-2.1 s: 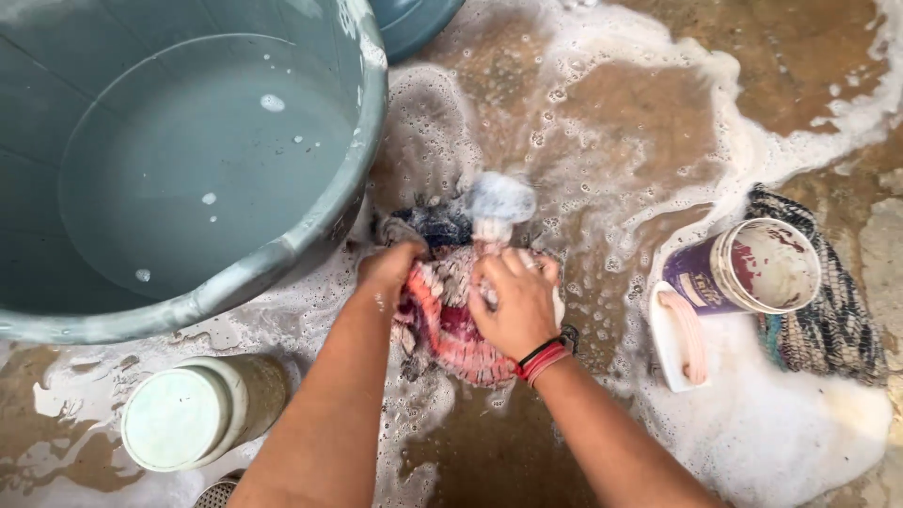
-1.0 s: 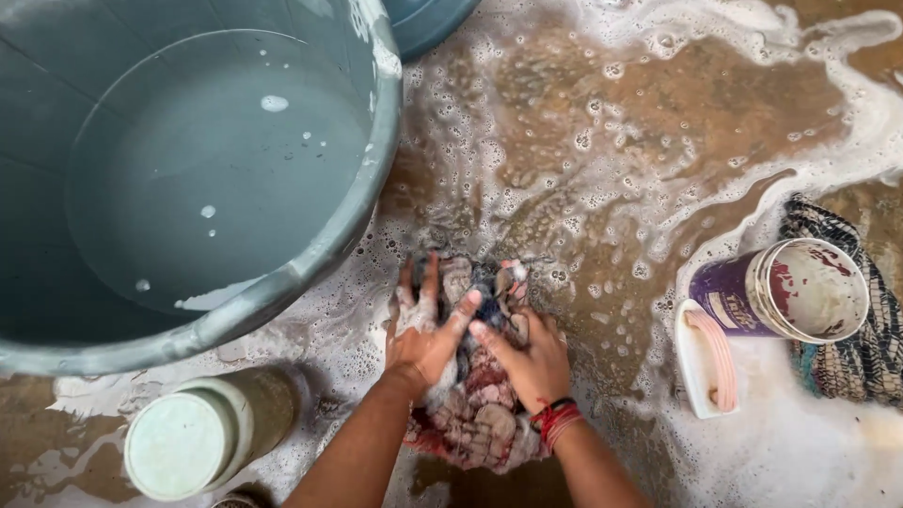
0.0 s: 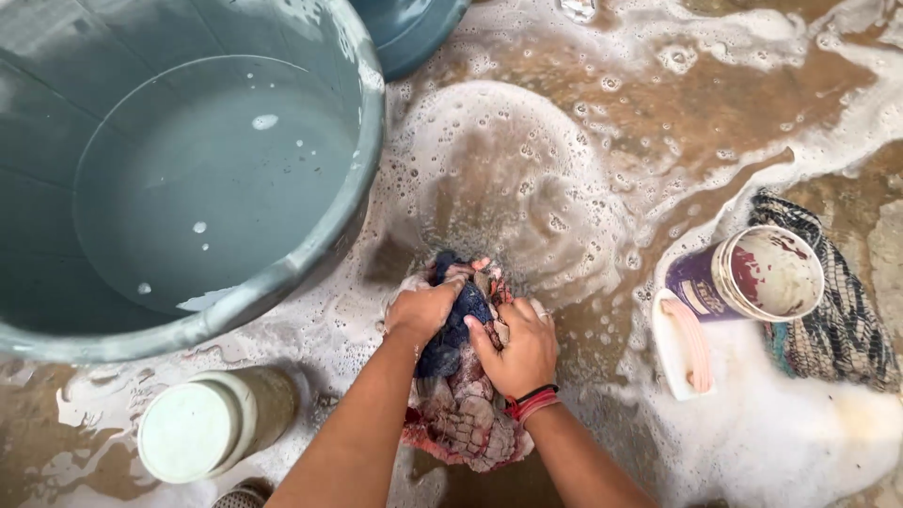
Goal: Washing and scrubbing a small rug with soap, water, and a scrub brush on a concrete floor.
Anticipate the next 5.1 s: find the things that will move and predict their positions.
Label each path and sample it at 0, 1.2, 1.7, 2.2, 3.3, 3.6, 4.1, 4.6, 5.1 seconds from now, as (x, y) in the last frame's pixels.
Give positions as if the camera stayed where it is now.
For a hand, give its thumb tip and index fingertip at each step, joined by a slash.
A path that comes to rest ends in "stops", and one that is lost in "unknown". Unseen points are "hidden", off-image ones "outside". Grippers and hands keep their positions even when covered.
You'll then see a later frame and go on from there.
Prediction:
small multicolored woven rug: (466, 364) (462, 390) (469, 380) (472, 377) (477, 372) (498, 344) (479, 375) (484, 360) (484, 359)
left hand: (461, 285)/(423, 292) (491, 326)/(479, 322) (502, 272)/(486, 266) (460, 369)/(432, 345) (471, 311)/(437, 291) (512, 269)/(470, 250) (475, 334)/(436, 312) (447, 337)/(438, 329) (453, 300)/(439, 313)
right hand: (470, 326)/(495, 317) (511, 333)/(512, 340) (518, 271)/(523, 292) (507, 328)/(529, 319) (502, 295)/(519, 285) (539, 262)/(565, 254) (470, 414)/(472, 404) (463, 348)/(497, 325) (485, 309)/(507, 315)

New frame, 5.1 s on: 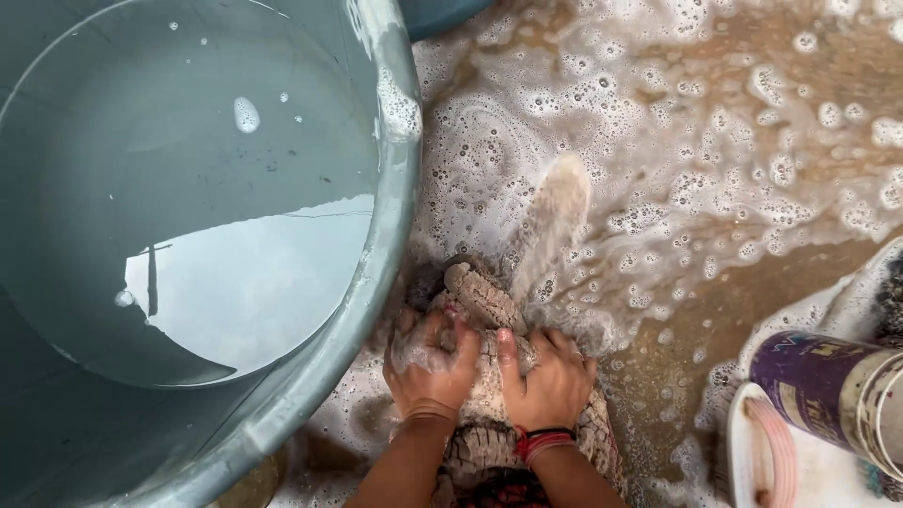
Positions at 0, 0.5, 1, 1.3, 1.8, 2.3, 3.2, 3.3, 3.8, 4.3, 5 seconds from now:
small multicolored woven rug: (501, 395) (516, 399) (527, 443) (560, 471) (574, 407) (567, 380) (553, 476) (555, 475) (553, 448) (549, 468) (539, 490)
left hand: (470, 324)/(452, 328) (483, 311)/(469, 296) (519, 397)/(454, 333) (556, 457)/(507, 369) (560, 381)/(529, 334) (566, 266)/(499, 253) (540, 475)/(524, 415) (541, 471)/(531, 410) (521, 391)/(510, 366) (504, 334)/(489, 320) (520, 451)/(487, 401)
right hand: (509, 337)/(532, 335) (518, 340)/(564, 335) (532, 457)/(579, 427) (546, 424)/(561, 359) (552, 381)/(581, 336) (559, 290)/(580, 270) (553, 458)/(570, 404) (556, 454)/(573, 400) (568, 393)/(565, 383) (571, 395)/(585, 417) (534, 431)/(574, 395)

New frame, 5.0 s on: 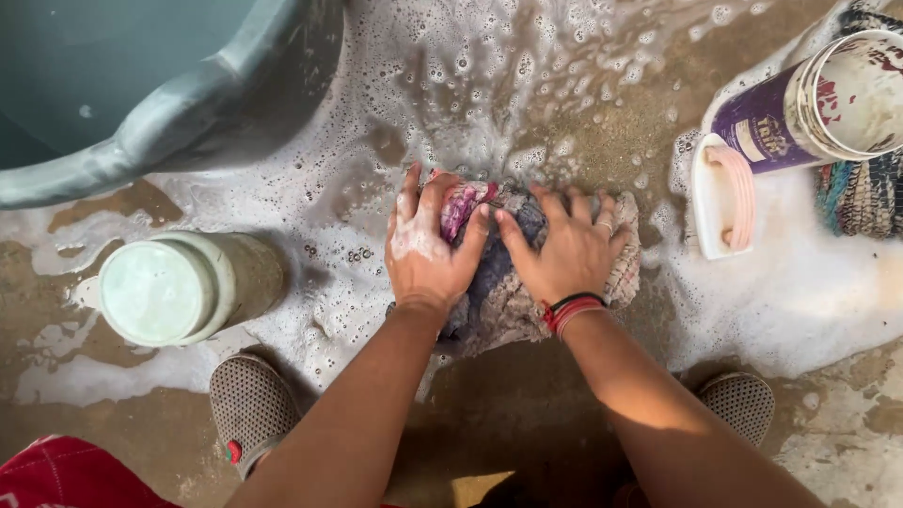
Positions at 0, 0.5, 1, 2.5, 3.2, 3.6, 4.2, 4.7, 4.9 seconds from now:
small multicolored woven rug: (511, 265) (518, 256) (516, 246) (547, 271) (566, 134) (493, 214) (509, 216) (515, 198) (519, 193)
left hand: (485, 216)/(452, 182) (495, 198)/(458, 176) (495, 155)/(456, 143) (520, 197)/(509, 209) (460, 39)/(462, 88) (507, 187)/(420, 158) (546, 174)/(518, 153) (538, 142)/(511, 151) (538, 121)/(515, 130)
right hand: (502, 220)/(537, 189) (530, 210)/(547, 198) (530, 166)/(546, 185) (588, 174)/(601, 202) outside/(693, 71) (510, 189)/(533, 183) (561, 173)/(584, 179) (558, 164)/(579, 157) (558, 146)/(582, 145)

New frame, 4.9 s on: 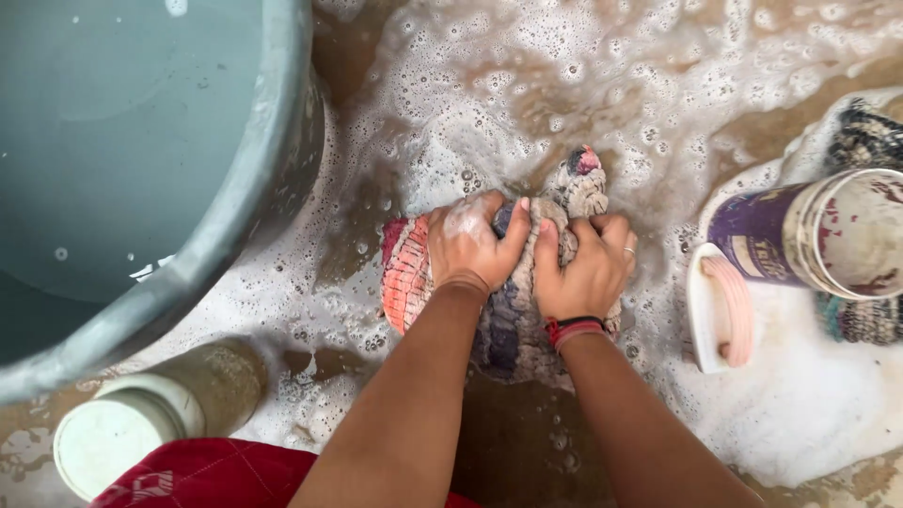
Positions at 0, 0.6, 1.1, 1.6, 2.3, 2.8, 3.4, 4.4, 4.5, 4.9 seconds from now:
small multicolored woven rug: (505, 275) (491, 321) (498, 371) (513, 363) (510, 356) (476, 329) (458, 368) (454, 318) (460, 321) (453, 405)
left hand: (524, 207)/(502, 208) (384, 238)/(384, 255) (506, 328)/(453, 298) (529, 286)/(491, 277) (492, 217)/(468, 238) (540, 336)/(490, 315) (463, 321)/(408, 280) (422, 233)/(372, 230) (421, 223)/(373, 225) (446, 324)/(406, 308)
right hand: (545, 230)/(571, 225) (601, 204)/(549, 211) (539, 316)/(547, 321) (567, 279)/(561, 283) (541, 227)/(547, 243) (614, 270)/(616, 261) (461, 337)/(489, 296) (465, 237)/(484, 255) (464, 243)/(489, 249) (439, 459)/(503, 391)

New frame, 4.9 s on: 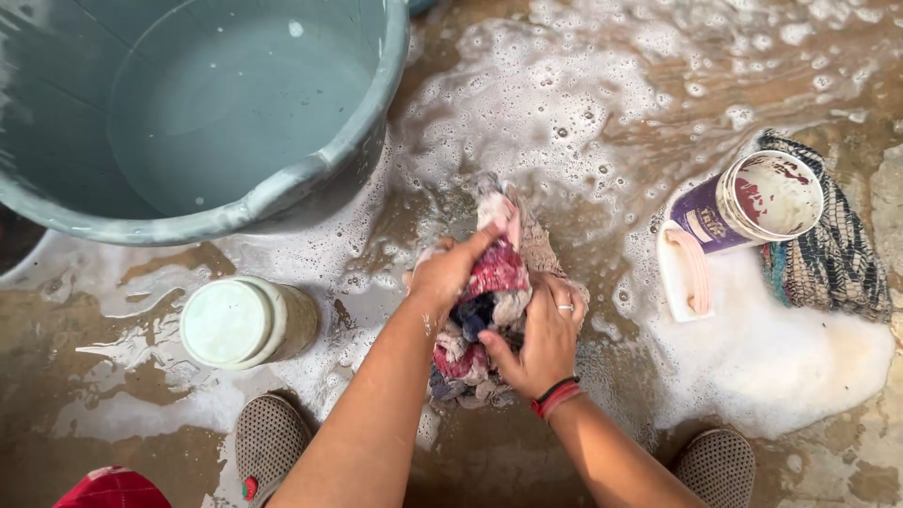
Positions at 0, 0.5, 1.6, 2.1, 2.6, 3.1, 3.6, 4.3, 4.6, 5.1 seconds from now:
small multicolored woven rug: (494, 296) (502, 322) (503, 298) (496, 275) (502, 283) (502, 268) (504, 262) (497, 241) (497, 272) (500, 302)
left hand: (491, 225)/(452, 245) (502, 327)/(490, 278) (497, 241)/(479, 239) (509, 197)/(487, 208) (477, 262)/(449, 228) (479, 234)/(447, 208) (498, 229)/(484, 216) (470, 171)/(429, 158) (441, 202)/(414, 214) (449, 269)/(452, 250)
right hand: (487, 321)/(534, 274) (507, 295)/(545, 250) (509, 239)/(540, 224) (523, 187)/(558, 190) (493, 315)/(540, 277) (506, 247)/(562, 222) (532, 245)/(564, 237) (538, 214)/(562, 192) (542, 285)/(564, 250) (540, 254)/(580, 247)

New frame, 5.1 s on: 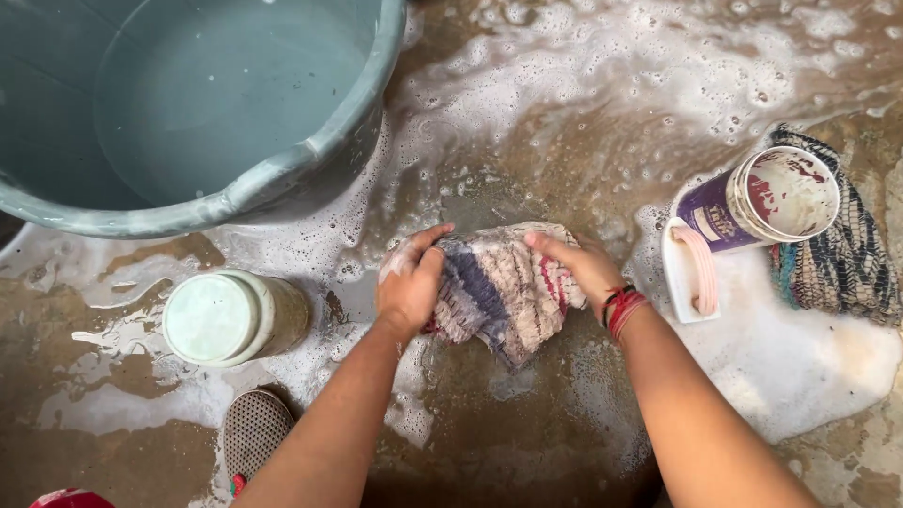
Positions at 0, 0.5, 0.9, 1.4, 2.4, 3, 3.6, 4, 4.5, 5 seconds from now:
small multicolored woven rug: (497, 289) (481, 283) (478, 288) (488, 283) (249, 4) (269, 143) (277, 140) (283, 121) (296, 130) (269, 133)
left hand: (446, 254)/(450, 236) (468, 259)/(456, 256) (465, 238)/(450, 252) (467, 217)/(453, 235) outside (301, 151)/(267, 129) (284, 191)/(266, 102) (291, 148)/(250, 67) (296, 111)/(247, 80) (281, 153)/(232, 91)
right hand: (539, 241)/(580, 236) (515, 259)/(539, 253) (507, 237)/(524, 266) (513, 217)/(536, 242) outside (303, 185)/(311, 126) (313, 159)/(311, 86) (302, 151)/(289, 50) (350, 84)/(355, 69) (269, 108)/(259, 24)

